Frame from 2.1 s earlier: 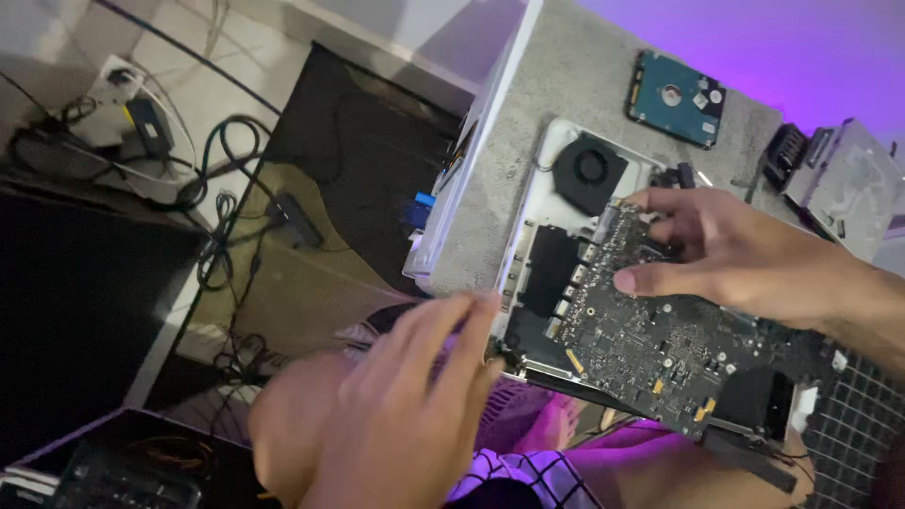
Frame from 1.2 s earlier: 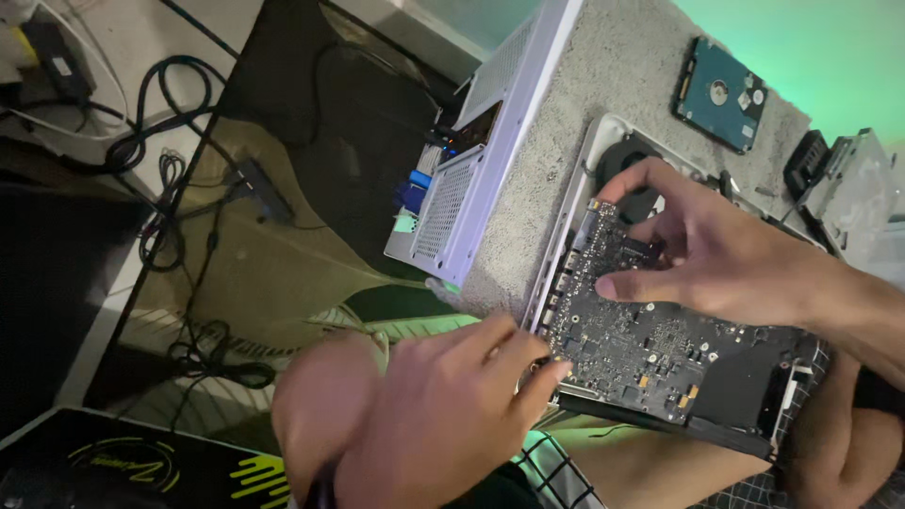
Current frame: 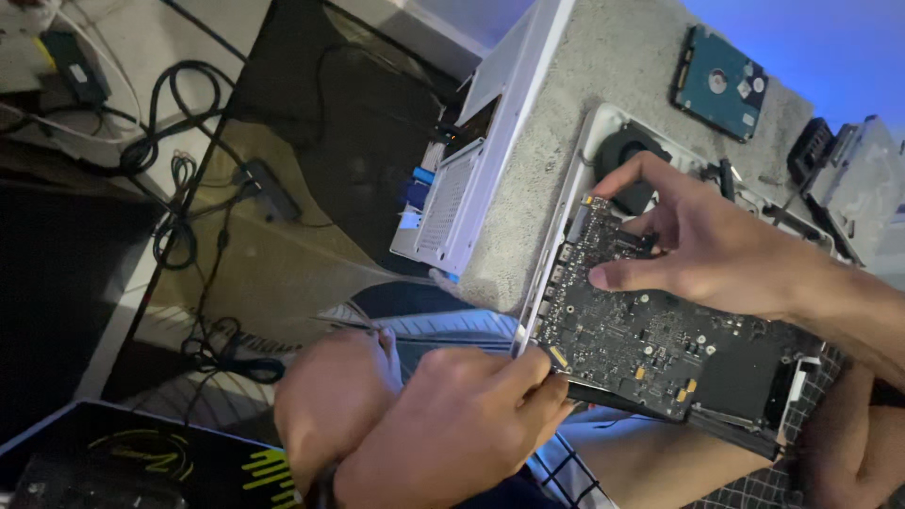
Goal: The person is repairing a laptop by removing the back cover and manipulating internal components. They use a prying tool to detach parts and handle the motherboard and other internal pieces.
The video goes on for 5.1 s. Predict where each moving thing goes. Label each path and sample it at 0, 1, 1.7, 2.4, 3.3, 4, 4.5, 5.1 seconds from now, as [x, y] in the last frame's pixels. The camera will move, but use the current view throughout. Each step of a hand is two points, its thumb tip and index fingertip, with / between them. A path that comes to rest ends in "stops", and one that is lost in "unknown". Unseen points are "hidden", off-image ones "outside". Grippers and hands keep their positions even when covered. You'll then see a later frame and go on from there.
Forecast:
black laptop motherboard: [651, 328] [653, 320] [647, 322] [641, 322] [637, 320] [618, 317] [618, 317] [612, 312]
left hand: [569, 400]/[544, 395] [574, 394]/[539, 393] [573, 387]/[566, 369] [565, 384]/[552, 360] [561, 394]/[545, 394] [564, 399]/[544, 386] [570, 393]/[546, 399] [577, 392]/[555, 401]
right hand: [595, 282]/[587, 207] [588, 271]/[583, 210] [592, 271]/[593, 206] [591, 258]/[591, 214] [592, 259]/[589, 211] [607, 398]/[593, 236] [608, 407]/[590, 238] [605, 393]/[588, 238]

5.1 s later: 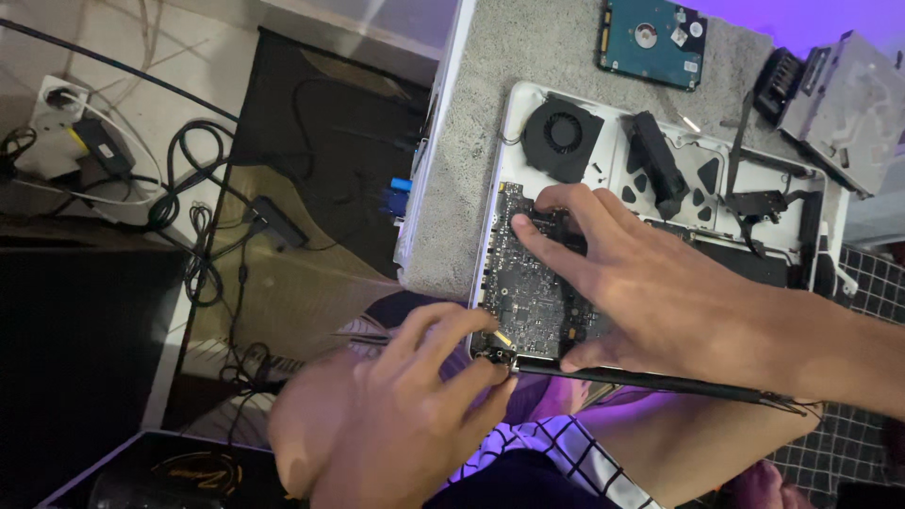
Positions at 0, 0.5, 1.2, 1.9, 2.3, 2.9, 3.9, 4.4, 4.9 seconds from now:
black laptop motherboard: [559, 286] [559, 282] [570, 280] [571, 279] [568, 278] [571, 278] [625, 272] [632, 269] [648, 267]
oblong black speaker module: [656, 163] [656, 163] [656, 163] [656, 163] [656, 163] [656, 163] [669, 149] [673, 149] [726, 139]
left hand: [510, 367]/[490, 378] [512, 383]/[504, 373] [519, 358]/[525, 362] [515, 369]/[517, 400] [569, 376]/[540, 354] [508, 312]/[507, 289] [658, 306]/[653, 230] [652, 286]/[679, 232] [670, 283]/[688, 247]
right hand: [569, 368]/[519, 216] [580, 372]/[544, 264] [596, 372]/[591, 265] [600, 359]/[592, 271] [604, 366]/[591, 277] [622, 373]/[602, 286] [683, 208]/[675, 207] [690, 196]/[678, 201] [739, 184]/[735, 176]

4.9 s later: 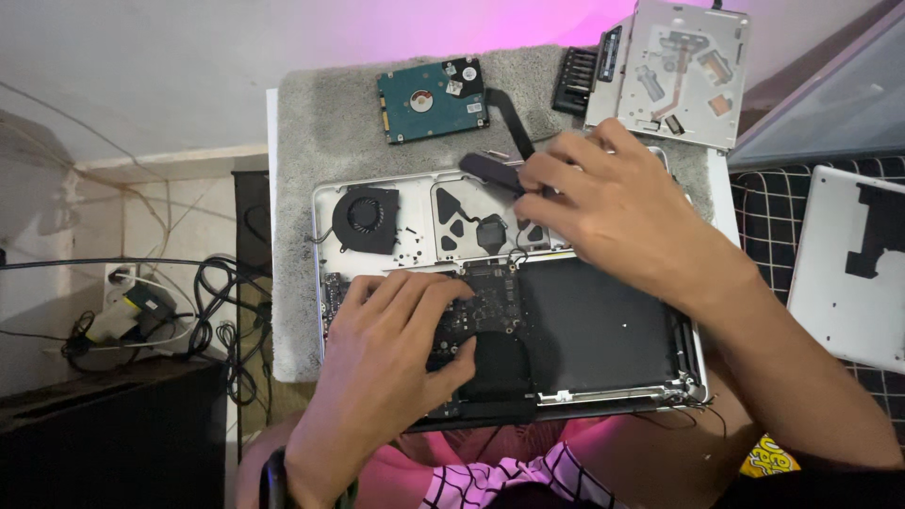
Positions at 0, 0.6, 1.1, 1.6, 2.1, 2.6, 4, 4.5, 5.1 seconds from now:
black laptop motherboard: [431, 328] [433, 332] [429, 333] [393, 355] [386, 346] [390, 345] [425, 323] [421, 328] [411, 335]
oblong black speaker module: [506, 175] [543, 175] [543, 192] [550, 197] stops
left hand: [469, 332]/[464, 298] [470, 331]/[468, 300] [476, 338]/[465, 299] [322, 326]/[317, 320] [325, 337]/[324, 312] [356, 329]/[326, 321] [436, 335]/[414, 294] [457, 363]/[419, 283] [425, 326]/[413, 301]
right hand: [544, 207]/[525, 206] [617, 210]/[575, 217] [580, 236]/[571, 237] [464, 409]/[414, 332] [473, 361]/[395, 330] [468, 353]/[400, 328] [530, 291]/[517, 261] [532, 297]/[508, 263] [518, 268]/[498, 260]

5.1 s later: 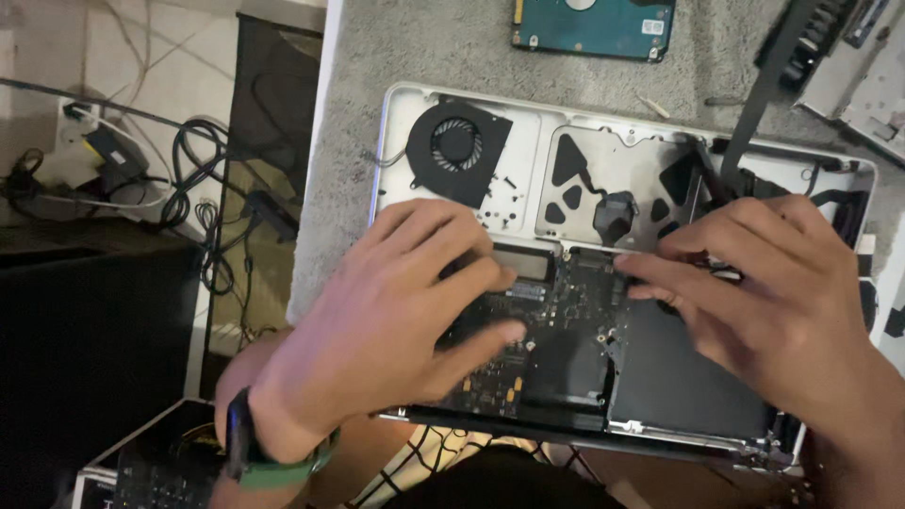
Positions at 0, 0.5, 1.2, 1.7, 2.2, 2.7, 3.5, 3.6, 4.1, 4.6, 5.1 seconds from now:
black laptop motherboard: [488, 325] [460, 338] [438, 332] [444, 341] [450, 326] [485, 335] [474, 314] [478, 313] [484, 326] [482, 337] [482, 337]
left hand: [529, 335]/[504, 286] [373, 251]/[347, 255] [372, 293]/[347, 277] [366, 376]/[351, 278] [365, 293]/[353, 246] [415, 289]/[370, 264] [409, 273]/[368, 226] [408, 268]/[378, 212] [403, 271]/[390, 209] [404, 277]/[394, 213] [396, 303]/[364, 248]
right hand: [644, 274]/[622, 258] [572, 430]/[560, 364] [449, 427]/[411, 320] [453, 435]/[413, 316] [448, 423]/[413, 315] [519, 412]/[486, 331] [590, 362]/[605, 267] [587, 352]/[605, 262] [631, 327]/[651, 251] [688, 275]/[681, 247] outside

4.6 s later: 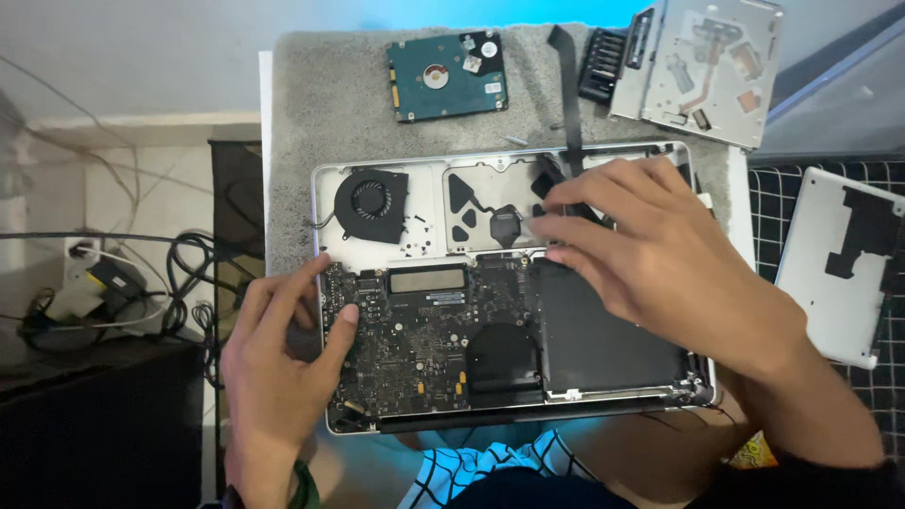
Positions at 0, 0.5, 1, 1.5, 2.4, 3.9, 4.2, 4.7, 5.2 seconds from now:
open silver laptop chassis: [509, 286] [509, 286] [509, 286] [521, 289] [465, 328] [518, 289] [512, 268] [513, 295] [514, 286]
left hand: [347, 308]/[327, 260] [339, 328]/[304, 289] [308, 363]/[310, 348] [344, 248]/[339, 269] [317, 162]/[306, 185] [279, 256]/[289, 243] [212, 400]/[201, 372] [320, 351]/[298, 349] [428, 328]/[406, 343]
right hand: [551, 252]/[534, 232] [725, 260]/[702, 252] [724, 402]/[741, 366] [716, 361]/[717, 334] [550, 465]/[603, 456] [693, 353]/[716, 328] [686, 363]/[697, 326] [718, 350]/[726, 333] [516, 138]/[491, 125]

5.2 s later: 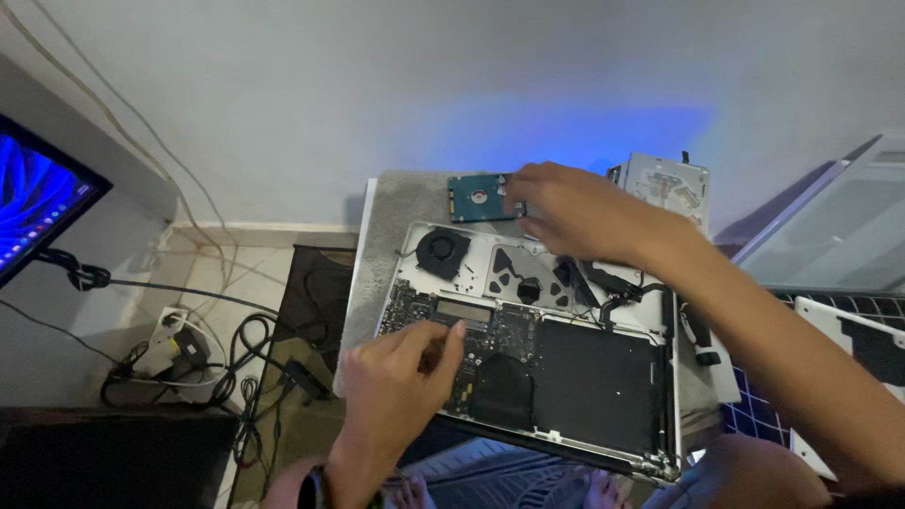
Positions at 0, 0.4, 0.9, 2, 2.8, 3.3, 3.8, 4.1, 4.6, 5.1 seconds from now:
teal hard drive: [482, 197] [486, 195] [518, 137] [651, 190] [781, 176] [801, 364] hidden hidden hidden hidden
silver optical drive: [665, 191] [665, 191] [665, 191] [665, 191] [733, 177] [784, 346] hidden hidden hidden hidden
black screwdriver bit case: [592, 193] [592, 193] [592, 193] [592, 193] [592, 193] [592, 193] [592, 193] [592, 193] [619, 197] [615, 202]
left hand: [463, 329]/[447, 341] [428, 322]/[417, 330] [419, 304]/[407, 320] [382, 288]/[378, 312] [356, 299]/[353, 325] unknown
right hand: [528, 223]/[513, 217] [493, 222]/[481, 197] [529, 170]/[515, 119] [647, 201]/[650, 140] [760, 179]/[778, 171] [807, 335]/[804, 348] [660, 368]/[668, 362] [712, 392]/[707, 379] [615, 225]/[597, 217] [605, 201]/[599, 202]

